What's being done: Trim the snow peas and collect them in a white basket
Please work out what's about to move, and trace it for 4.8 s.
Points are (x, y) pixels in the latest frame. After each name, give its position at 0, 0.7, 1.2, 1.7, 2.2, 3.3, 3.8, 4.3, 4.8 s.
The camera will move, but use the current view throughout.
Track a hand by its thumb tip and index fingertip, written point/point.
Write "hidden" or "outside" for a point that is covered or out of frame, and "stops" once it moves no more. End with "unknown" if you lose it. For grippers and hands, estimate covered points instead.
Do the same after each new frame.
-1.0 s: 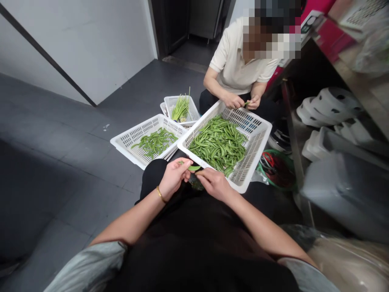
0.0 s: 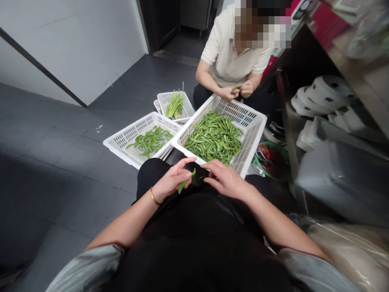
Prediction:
green snow pea pod: (183, 185) (172, 163) hidden hidden hidden hidden hidden hidden hidden
green snow pea pod: hidden hidden (223, 152) (195, 173) (195, 182) (167, 166) (178, 166) hidden hidden
green snow pea pod: hidden hidden hidden hidden hidden hidden hidden (192, 177) (192, 192)
left hand: (192, 173)/(195, 160) (177, 153)/(177, 147) (192, 165)/(194, 167) (196, 174)/(193, 176) (193, 183)/(192, 185) (169, 156)/(171, 156) (181, 169)/(181, 160) (190, 169)/(190, 174) (196, 175)/(193, 182)
right hand: (207, 175)/(203, 168) (204, 178)/(209, 180) (220, 151)/(219, 153) (202, 180)/(204, 180) (223, 162)/(223, 164) (209, 178)/(205, 172) (221, 150)/(222, 153) (202, 179)/(198, 177) (196, 170)/(198, 172)

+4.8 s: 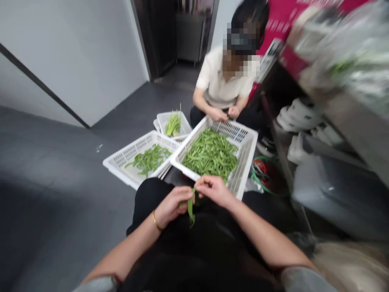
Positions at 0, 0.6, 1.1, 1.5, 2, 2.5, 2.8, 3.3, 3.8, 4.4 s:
green snow pea pod: (191, 209) (178, 176) (193, 191) (168, 180) hidden hidden hidden hidden hidden hidden
green snow pea pod: hidden hidden hidden hidden hidden (193, 192) (191, 206) (188, 186) (187, 196) (186, 191)
bunch of snow peas: hidden (161, 174) (182, 199) (177, 190) (170, 179) (182, 187) (183, 196) (178, 192) (179, 192) (174, 186)
left hand: (194, 191)/(192, 198) (172, 171)/(173, 176) (194, 198)/(190, 202) (170, 171)/(171, 175) (180, 176)/(178, 178) (195, 187)/(191, 192) (194, 196)/(191, 200) (189, 183)/(188, 186) (189, 193)/(191, 197) (184, 184)/(183, 184)
right hand: (194, 185)/(196, 188) (209, 173)/(207, 172) (194, 181)/(193, 188) (204, 190)/(203, 192) (206, 168)/(209, 168) (195, 205)/(203, 211) (194, 212)/(196, 219) (196, 194)/(195, 197) (216, 178)/(215, 175) (202, 190)/(199, 196)

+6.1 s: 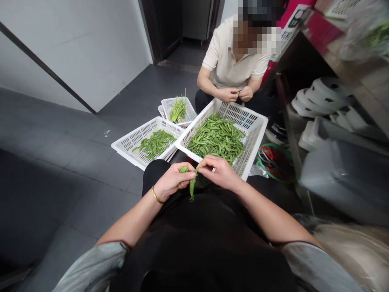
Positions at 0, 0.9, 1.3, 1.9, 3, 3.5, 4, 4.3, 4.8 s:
green snow pea pod: (193, 187) (188, 162) (194, 165) hidden hidden hidden hidden hidden hidden
green snow pea pod: hidden hidden hidden hidden (191, 183) (186, 164) (190, 163) (195, 178) (172, 157)
bunch of snow peas: (184, 170) (170, 160) (183, 172) (171, 166) (178, 179) (170, 169) (171, 164) (185, 178) (164, 161)
left hand: (197, 174)/(193, 175) (182, 157)/(176, 158) (196, 171)/(194, 175) (177, 159)/(179, 154) (193, 173)/(192, 176) (183, 161)/(179, 164) (185, 165)/(184, 165) (196, 187)/(197, 184) (170, 149)/(169, 153)
right hand: (200, 169)/(199, 172) (199, 163)/(199, 161) (196, 157)/(198, 166) (212, 185)/(211, 183) (200, 167)/(197, 171) (213, 158)/(214, 165) (197, 163)/(200, 170) (199, 172)/(204, 179) (210, 172)/(208, 178)

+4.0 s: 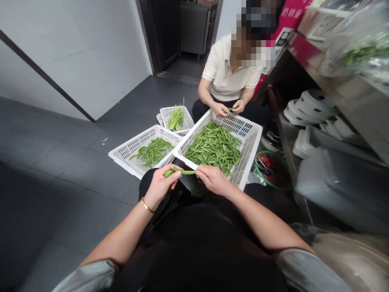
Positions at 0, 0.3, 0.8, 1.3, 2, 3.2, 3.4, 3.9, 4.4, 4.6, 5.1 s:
green snow pea pod: (188, 173) (193, 188) (170, 166) hidden hidden hidden hidden hidden hidden hidden hidden
green snow pea pod: hidden hidden hidden hidden (191, 177) (191, 181) (186, 185) hidden hidden hidden hidden
bunch of snow peas: (169, 174) (182, 188) (162, 170) (171, 170) (179, 179) (181, 179) (181, 183) (187, 192) (187, 183) (181, 177) (184, 174)
left hand: (183, 174)/(182, 174) (194, 198)/(195, 194) (168, 158)/(167, 162) (178, 164)/(175, 163) (191, 169)/(190, 171) (191, 171)/(189, 169) (192, 175)/(191, 174) (197, 198)/(194, 197) (196, 179)/(197, 177) (196, 178)/(195, 168) (196, 174)/(196, 173)
right hand: (195, 172)/(198, 179) (197, 181)/(202, 189) (207, 181)/(206, 187) (219, 153)/(223, 156) (197, 184)/(198, 180) (197, 181)/(198, 186) (215, 163)/(215, 169) (196, 191)/(200, 197) (209, 181)/(207, 187) (206, 175)/(205, 182) (203, 169)/(201, 175)

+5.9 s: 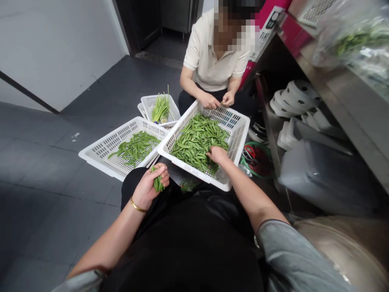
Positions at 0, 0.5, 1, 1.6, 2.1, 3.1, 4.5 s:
green snow pea pod: hidden (187, 176) (172, 212) (169, 174) (181, 182) hidden hidden
bunch of snow peas: (157, 180) (171, 184) (162, 205) (150, 182) (163, 198) (148, 177) (169, 191)
left hand: (166, 169)/(164, 170) (179, 174)/(181, 171) (176, 193)/(179, 197) (161, 170)/(163, 169) (175, 185)/(177, 182) (154, 169)/(157, 162) (174, 180)/(174, 181)
right hand: (208, 153)/(212, 151) (198, 175)/(198, 181) (180, 183)/(182, 187) (209, 167)/(208, 172) (188, 176)/(189, 183) (199, 148)/(202, 144) (184, 179)/(187, 184)

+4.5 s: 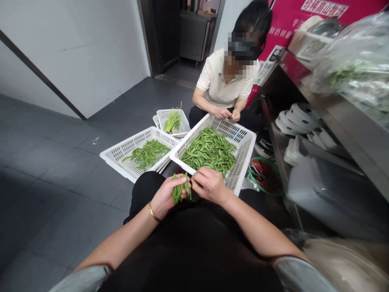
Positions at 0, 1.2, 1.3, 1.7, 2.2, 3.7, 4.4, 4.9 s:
green snow pea pod: hidden hidden hidden hidden (205, 165) (186, 175) (193, 187) (168, 173)
bunch of snow peas: (181, 188) (177, 191) (169, 181) (163, 178) (173, 182) (171, 181) (165, 183) (163, 180)
left hand: (186, 178)/(185, 180) (187, 186)/(184, 187) (176, 173)/(173, 174) (169, 172)/(168, 167) (184, 174)/(183, 171) (182, 172)/(178, 173) (183, 183)/(182, 175) (166, 167)/(163, 174)
right hand: (195, 178)/(196, 183) (193, 186)/(193, 191) (198, 186)/(198, 191) (203, 161)/(205, 159) (206, 172)/(208, 175) (214, 167)/(212, 171) (198, 179)/(199, 184) (202, 185)/(203, 189)

